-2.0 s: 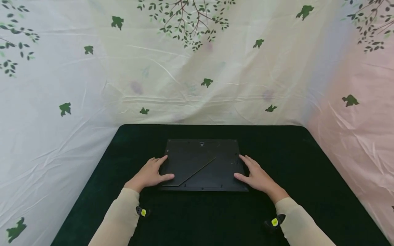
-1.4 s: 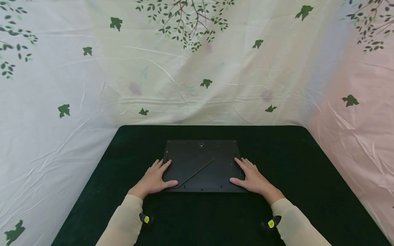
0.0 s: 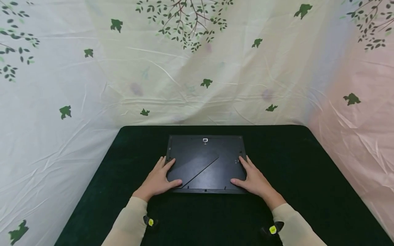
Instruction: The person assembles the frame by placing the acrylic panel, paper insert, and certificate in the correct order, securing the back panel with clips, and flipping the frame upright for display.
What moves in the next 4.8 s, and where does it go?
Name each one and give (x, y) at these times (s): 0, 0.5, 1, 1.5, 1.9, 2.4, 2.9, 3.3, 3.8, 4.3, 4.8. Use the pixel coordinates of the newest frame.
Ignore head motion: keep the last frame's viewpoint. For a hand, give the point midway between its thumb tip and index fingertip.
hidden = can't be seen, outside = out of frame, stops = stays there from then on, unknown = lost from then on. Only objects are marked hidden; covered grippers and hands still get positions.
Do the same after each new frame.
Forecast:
black picture frame with certificate: (206, 163) (208, 158) (214, 153) stops
left hand: (179, 169) (180, 165) (184, 168) (186, 165) (185, 157) (194, 138) (195, 143) (194, 143) (194, 144) (203, 160) (205, 161)
right hand: (235, 167) (239, 162) (247, 156) (247, 155) (247, 157) (248, 159) (249, 159) (245, 143) (234, 140) stops

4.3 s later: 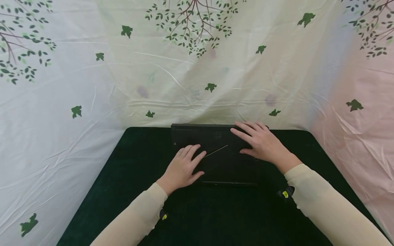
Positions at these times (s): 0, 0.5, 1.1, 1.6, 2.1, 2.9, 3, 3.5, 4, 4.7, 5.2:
black picture frame with certificate: (218, 154) (217, 153) (215, 152) (215, 140) (219, 141) (225, 145) (224, 145) (223, 148) (225, 150) (222, 152) (211, 151)
left hand: (205, 162) (207, 163) (205, 163) (204, 155) (206, 157) (208, 163) (208, 163) (206, 165) (212, 133) (213, 126) (214, 124)
right hand: (237, 143) (235, 141) (233, 141) (234, 133) (235, 136) (234, 144) (232, 146) (236, 155) (255, 164) (243, 170) (214, 182)

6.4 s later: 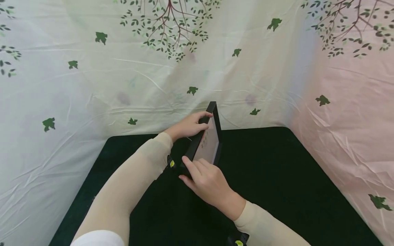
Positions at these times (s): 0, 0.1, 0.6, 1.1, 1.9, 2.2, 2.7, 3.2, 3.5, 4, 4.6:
black picture frame with certificate: (206, 144) (206, 144) (202, 144) (199, 152) (201, 154) (199, 155) (199, 151) (204, 150) (202, 146) (201, 149) (202, 151)
left hand: (211, 120) (212, 120) (195, 127) (184, 158) (189, 166) (185, 166) (170, 155) (167, 139) (165, 130) (164, 131) (168, 135)
right hand: (182, 168) (181, 167) (181, 167) (213, 121) (208, 114) (206, 113) (221, 113) (237, 123) (238, 123) (235, 130) (238, 134)

